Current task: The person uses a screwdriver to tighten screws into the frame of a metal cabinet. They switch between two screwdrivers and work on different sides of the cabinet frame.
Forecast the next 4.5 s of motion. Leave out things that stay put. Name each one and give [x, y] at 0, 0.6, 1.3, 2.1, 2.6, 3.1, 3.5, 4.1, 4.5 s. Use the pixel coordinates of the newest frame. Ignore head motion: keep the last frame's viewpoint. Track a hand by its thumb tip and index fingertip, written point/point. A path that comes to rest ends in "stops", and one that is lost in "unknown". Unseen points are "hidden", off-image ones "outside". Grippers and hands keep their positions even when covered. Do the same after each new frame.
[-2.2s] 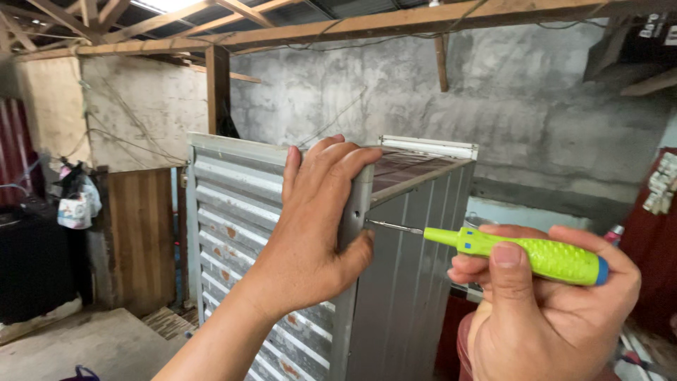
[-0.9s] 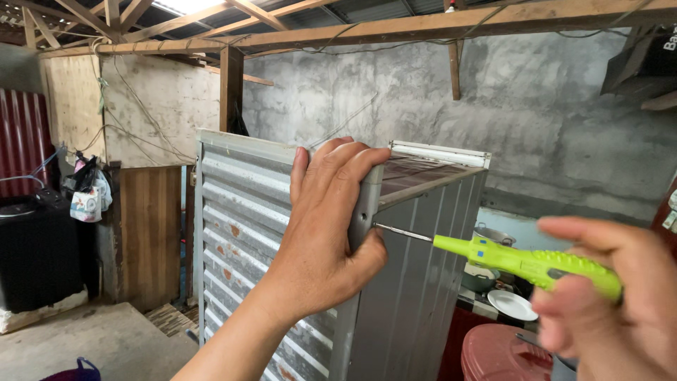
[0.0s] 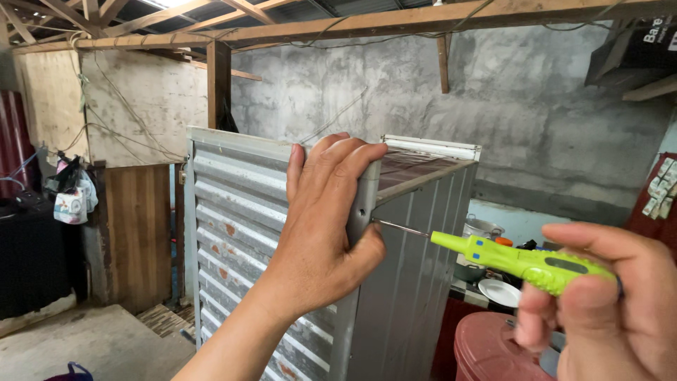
lime green screwdriver: [513, 259] [509, 262] [510, 262] [507, 256] [507, 256] [505, 255] [507, 253] [505, 254] [499, 255]
left hand: [372, 236]/[380, 148] [366, 238]/[371, 167] [369, 240]/[372, 219] [364, 239]/[367, 220] stops
right hand: [572, 271]/[565, 244] [572, 272]/[551, 253] [561, 269]/[575, 232] [564, 273]/[550, 230] [564, 262]/[544, 241] [551, 266]/[546, 231] [555, 263]/[541, 238] [542, 273]/[552, 232] [564, 264]/[545, 229]

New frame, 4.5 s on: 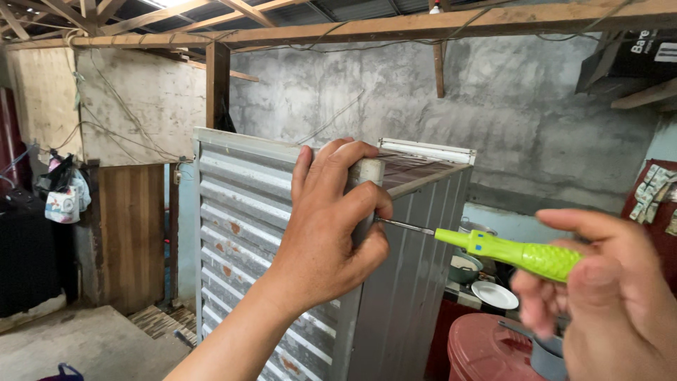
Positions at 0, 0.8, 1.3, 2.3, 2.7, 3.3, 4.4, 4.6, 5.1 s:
lime green screwdriver: [508, 251] [511, 247] [507, 250] [515, 252] [511, 246] [510, 248] [503, 239] [500, 235] [491, 234]
left hand: [375, 233]/[379, 216] [376, 233]/[379, 214] [374, 233]/[377, 216] [382, 235]/[382, 214] [380, 226]/[379, 209] [375, 227]/[377, 212] [383, 224]/[377, 213] [381, 229]/[375, 212] [366, 214]/[366, 207]
right hand: [572, 259]/[553, 225] [556, 259]/[547, 231] [543, 264]/[551, 229] [555, 262]/[577, 216] [558, 250]/[570, 210] [558, 268]/[579, 211] [540, 247]/[550, 210] [537, 248]/[553, 206] [525, 239]/[540, 205]

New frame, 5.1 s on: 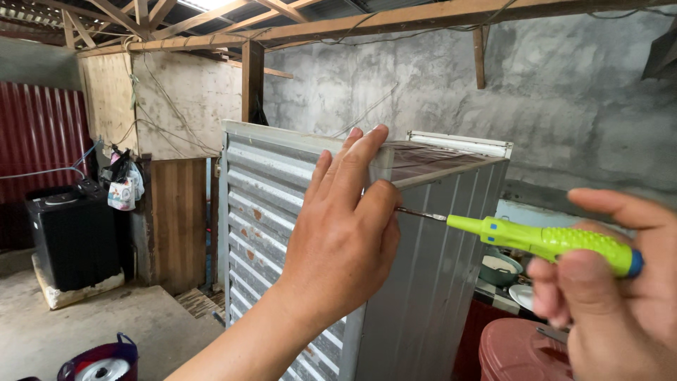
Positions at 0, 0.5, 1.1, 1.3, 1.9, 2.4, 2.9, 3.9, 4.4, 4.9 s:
lime green screwdriver: [529, 238] [530, 241] [521, 237] [527, 236] [498, 283] [274, 368] outside outside hidden hidden
left hand: [387, 210]/[386, 202] [387, 214]/[387, 208] [387, 210]/[383, 207] [390, 210]/[382, 207] [349, 216]/[341, 207] outside unknown
right hand: [569, 245]/[589, 207] [582, 241]/[601, 196] [548, 258]/[594, 205] [557, 259]/[579, 219] [534, 266]/[531, 239] [275, 314]/[259, 324] outside outside unknown

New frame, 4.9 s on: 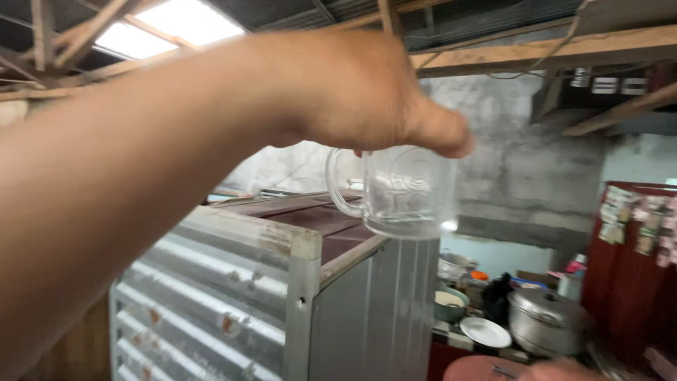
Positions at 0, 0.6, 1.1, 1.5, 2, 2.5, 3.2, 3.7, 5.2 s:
lime green screwdriver: hidden [457, 225] [419, 187] [405, 180] [389, 174] [393, 151] [394, 152] [397, 151] [393, 155]
clear glass mug: [402, 193] [342, 129] [324, 136] [332, 130] [293, 138] stops
left hand: [468, 152]/[392, 128] [373, 113]/[336, 104] [355, 120]/[322, 110] [364, 105]/[323, 101] [390, 133]/[386, 117] [329, 168]/[325, 149] [330, 170]/[328, 153] [329, 172]/[326, 156] [338, 169]/[332, 155]
right hand: outside/[491, 342] [458, 223]/[461, 193] [406, 188]/[407, 168] [395, 177]/[396, 160] [392, 167]/[393, 152] [393, 153]/[396, 136] [393, 154]/[403, 137] [394, 156]/[406, 137] [396, 168]/[395, 142]

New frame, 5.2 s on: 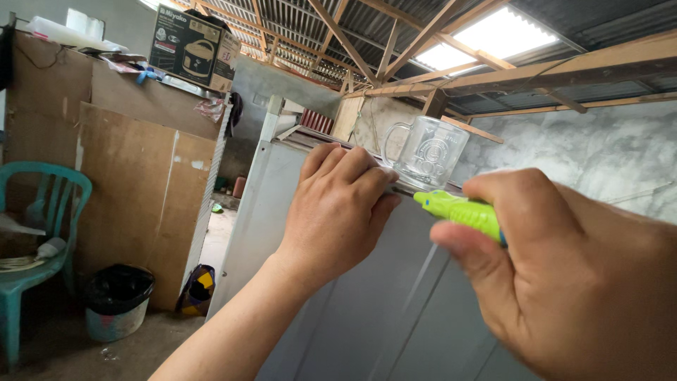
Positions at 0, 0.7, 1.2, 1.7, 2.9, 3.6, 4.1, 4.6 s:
lime green screwdriver: [455, 210] [447, 210] [454, 200] [454, 198] [447, 199] [453, 203] [450, 201] [437, 209]
left hand: [394, 199]/[391, 177] [398, 197]/[390, 184] [396, 197]/[386, 184] [397, 196]/[385, 186] [390, 199]/[378, 181] [389, 198]/[376, 181] stops
right hand: [450, 237]/[475, 188] [443, 234]/[467, 195] [449, 221]/[471, 179] [438, 208]/[473, 168] [440, 216]/[463, 181] [444, 223]/[473, 179] [454, 220]/[461, 161] [436, 229]/[449, 199]

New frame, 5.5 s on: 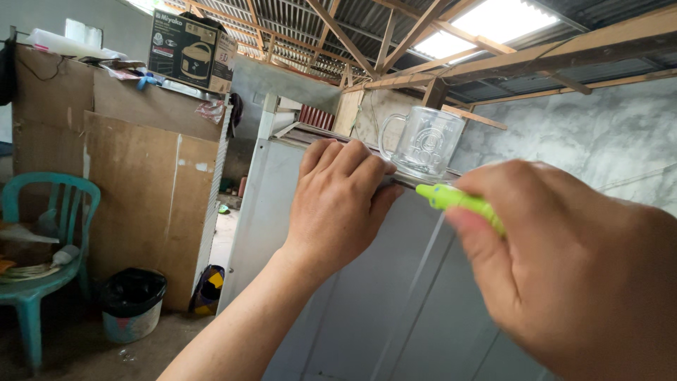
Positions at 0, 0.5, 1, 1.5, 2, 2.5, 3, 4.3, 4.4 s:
lime green screwdriver: [457, 200] [459, 203] [450, 195] [461, 193] [464, 206] [461, 209] [470, 206] [460, 211] [461, 216]
right hand: [451, 224]/[472, 178] [453, 233]/[474, 158] [461, 217]/[473, 175] [456, 211]/[483, 182] [454, 227]/[478, 175] [445, 231]/[477, 188] [455, 219]/[490, 180] [459, 242]/[472, 193] [458, 250]/[472, 198]

